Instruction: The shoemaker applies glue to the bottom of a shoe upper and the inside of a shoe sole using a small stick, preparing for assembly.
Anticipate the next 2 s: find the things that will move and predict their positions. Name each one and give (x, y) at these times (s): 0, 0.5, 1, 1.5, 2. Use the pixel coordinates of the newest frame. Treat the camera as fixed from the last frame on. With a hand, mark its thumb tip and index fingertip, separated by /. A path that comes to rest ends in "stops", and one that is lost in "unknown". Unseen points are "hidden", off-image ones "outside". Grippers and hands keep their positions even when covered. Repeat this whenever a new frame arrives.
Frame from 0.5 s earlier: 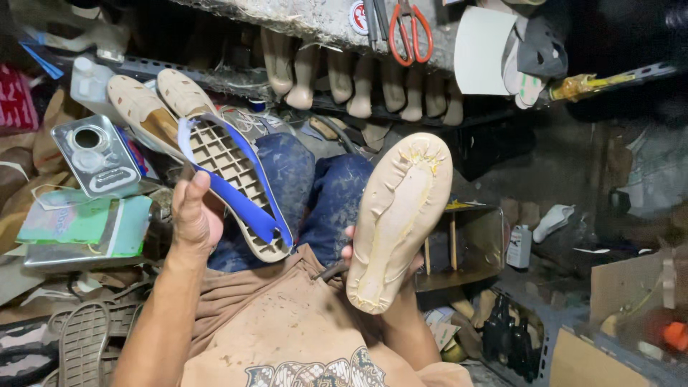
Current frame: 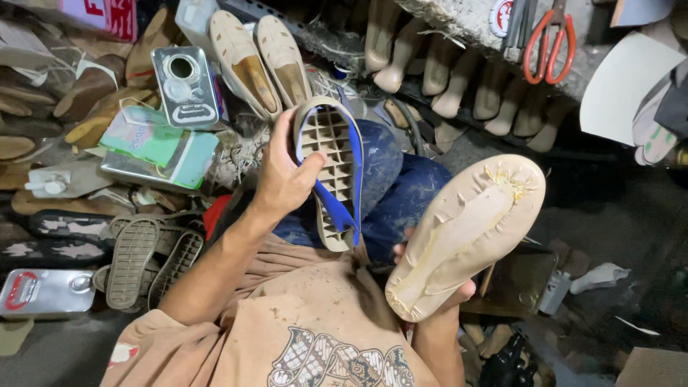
beige grid sole with blue lining strips: (331, 172) (326, 171) (319, 176) (336, 181) (352, 182)
beige shoe upper on a last: (467, 234) (460, 222) (478, 212) (472, 218) (471, 221)
left hand: (325, 168)/(311, 113) (338, 184)/(299, 109) (326, 221)/(281, 163) (325, 232)/(296, 181) (330, 238)/(310, 200)
right hand: (479, 298)/(428, 230) (471, 285)/(433, 218) (492, 272)/(465, 209) (481, 273)/(453, 215) (480, 275)/(453, 217)

